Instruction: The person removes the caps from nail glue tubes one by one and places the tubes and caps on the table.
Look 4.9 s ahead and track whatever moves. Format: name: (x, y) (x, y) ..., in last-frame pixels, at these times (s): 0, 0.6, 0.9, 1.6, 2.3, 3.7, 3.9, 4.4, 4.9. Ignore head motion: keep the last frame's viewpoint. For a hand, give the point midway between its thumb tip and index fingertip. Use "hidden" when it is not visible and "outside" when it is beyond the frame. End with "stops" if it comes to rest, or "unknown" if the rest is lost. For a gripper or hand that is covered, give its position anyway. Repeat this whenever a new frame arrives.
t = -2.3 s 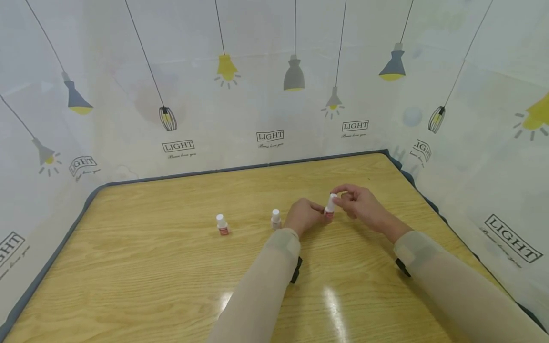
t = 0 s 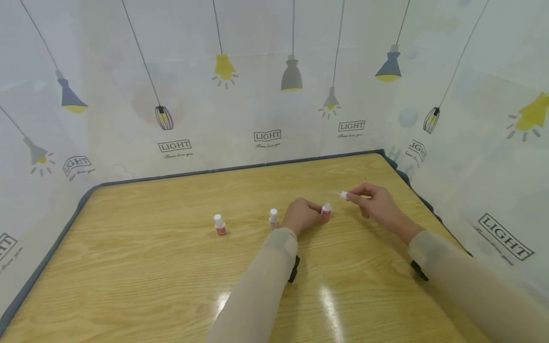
white nail glue cap: (344, 195) (344, 202) (340, 208) (336, 210) stops
left hand: (326, 212) (326, 212) (326, 212) (325, 212) (314, 184) (272, 219) (275, 221) stops
right hand: (345, 194) (338, 201) (336, 207) (333, 210) (328, 176) (271, 205) (271, 207) stops

